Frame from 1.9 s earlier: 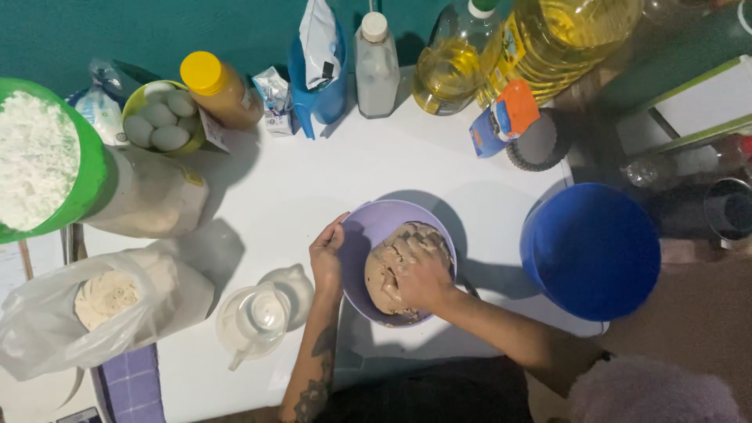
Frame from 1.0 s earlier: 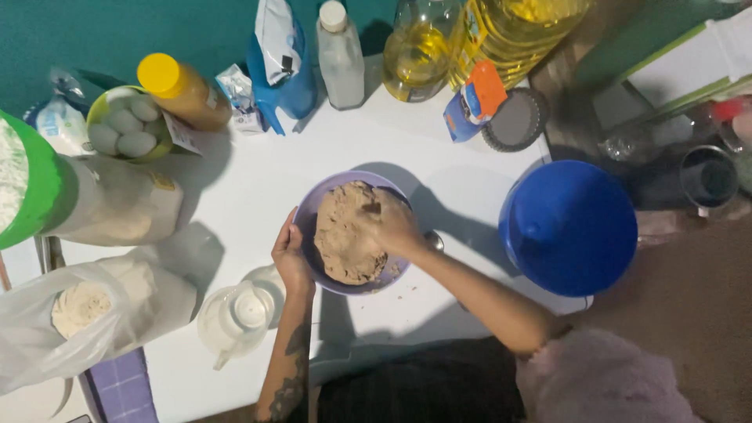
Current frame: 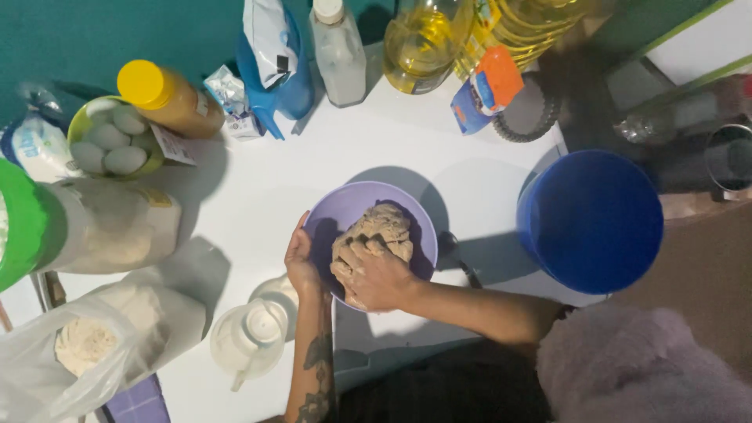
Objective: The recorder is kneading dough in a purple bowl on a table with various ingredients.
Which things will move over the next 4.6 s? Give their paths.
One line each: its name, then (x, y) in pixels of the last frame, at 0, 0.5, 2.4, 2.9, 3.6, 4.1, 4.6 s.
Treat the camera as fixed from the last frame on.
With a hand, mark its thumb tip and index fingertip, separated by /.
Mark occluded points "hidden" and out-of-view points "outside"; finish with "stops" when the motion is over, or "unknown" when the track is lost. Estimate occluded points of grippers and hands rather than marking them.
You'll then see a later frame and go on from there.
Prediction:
purple mixing bowl: (371, 244) (376, 243) (370, 263) (370, 263) (370, 263) (369, 240) (377, 249)
lump of brown dough: (374, 247) (365, 238) (356, 267) (361, 280) (362, 247) (363, 239) (368, 260)
right hand: (350, 288)/(343, 267) (333, 282)/(322, 259) (382, 289)/(380, 279) (378, 292)/(380, 281) (382, 226)/(392, 189) (345, 221)/(370, 184) (363, 254)/(344, 228)

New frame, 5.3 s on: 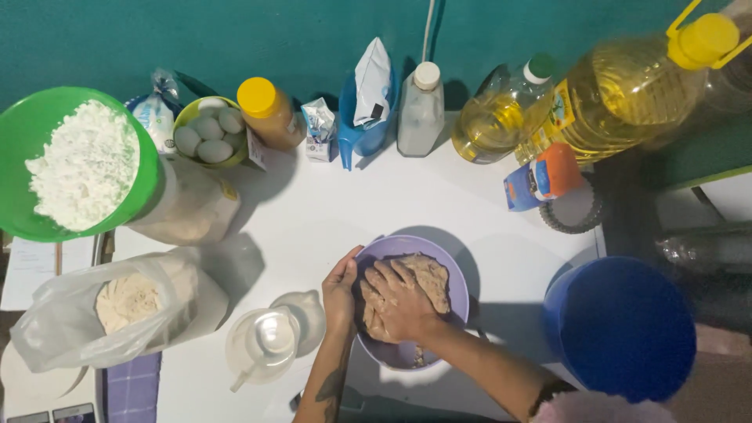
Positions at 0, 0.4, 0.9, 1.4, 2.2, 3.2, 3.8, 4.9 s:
purple mixing bowl: (408, 301) (409, 296) (407, 311) (418, 307) (419, 305) (424, 309) (425, 310) (419, 300)
lump of brown dough: (405, 296) (401, 293) (397, 314) (427, 318) (412, 304) (420, 332) (419, 314) (421, 323)
left hand: (353, 258)/(361, 248) (353, 265)/(361, 252) (357, 251)/(371, 245) (373, 256)/(382, 249) (362, 286)/(362, 268) (365, 268)/(376, 257) (365, 276)/(374, 263) (371, 247)/(384, 241)
right hand: (374, 316)/(365, 282) (388, 300)/(386, 258) (375, 312)/(374, 292) (409, 343)/(410, 328) (409, 323)/(407, 298) (405, 339)/(412, 311) (384, 339)/(376, 308) (411, 300)/(418, 307)

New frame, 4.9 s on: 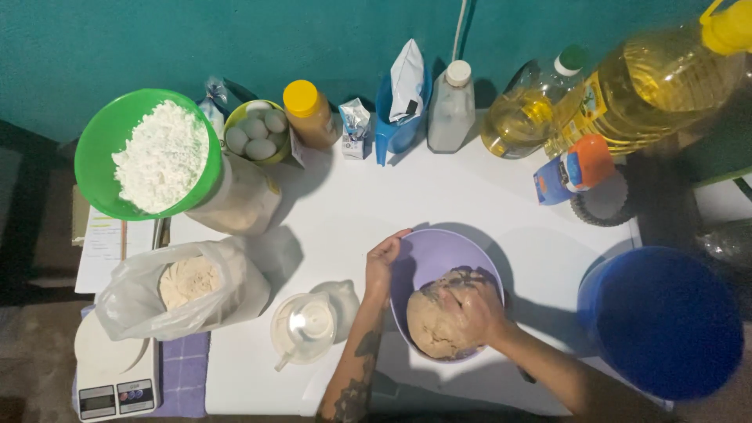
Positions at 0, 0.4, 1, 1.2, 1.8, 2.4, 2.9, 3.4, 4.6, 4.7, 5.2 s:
purple mixing bowl: (445, 293) (447, 303) (452, 323) (452, 320) (452, 308) (456, 300) (457, 297) (459, 297) (458, 300) (460, 295) (455, 307)
lump of brown dough: (448, 315) (434, 303) (441, 321) (439, 317) (442, 302) (448, 297) (451, 298) (451, 298) (447, 300) (448, 291) (443, 297)
left hand: (397, 240)/(410, 235) (399, 255)/(408, 246) (397, 309)/(388, 286) (395, 314)/(390, 290) (363, 294)/(394, 272) (366, 315)/(393, 293) (367, 318)/(398, 297) (370, 321)/(398, 297) (396, 304)/(394, 283) (398, 305)/(396, 284) (399, 312)/(391, 293)
right hand: (438, 291)/(444, 299) (412, 294)/(409, 273) (430, 284)/(425, 273) (446, 281)/(440, 264) (424, 282)/(416, 267) (431, 318)/(416, 309) (397, 336)/(403, 327) (475, 361)/(473, 349) (446, 327)/(441, 310) (451, 329)/(456, 313) (469, 299)/(469, 286)

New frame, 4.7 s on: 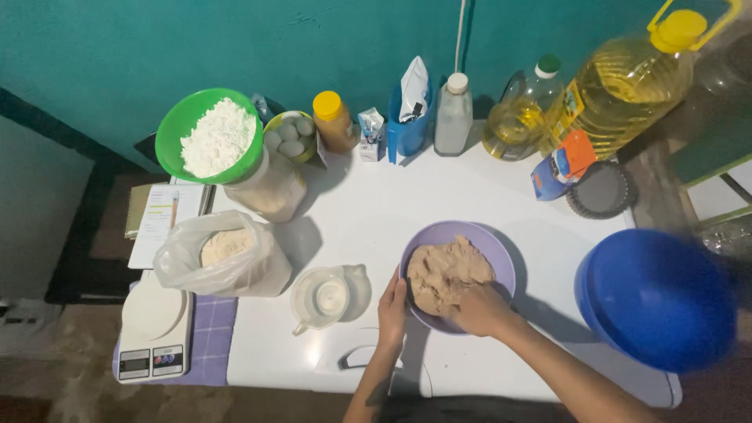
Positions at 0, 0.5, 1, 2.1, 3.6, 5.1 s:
purple mixing bowl: (458, 276) (453, 286) (450, 282) (462, 269) (457, 311) (452, 308)
lump of brown dough: (449, 276) (445, 285) (440, 286) (450, 270) (446, 313) (524, 290)
left hand: (402, 281)/(401, 268) (403, 286)/(396, 274) (394, 260)/(397, 247) (411, 255)/(410, 245) (413, 318)/(403, 278) (399, 295)/(404, 273)
right hand: (450, 307)/(456, 297) (467, 283)/(468, 273) (422, 274)/(418, 251) (426, 252)/(428, 241) (436, 288)/(433, 288) (575, 293)/(547, 250)

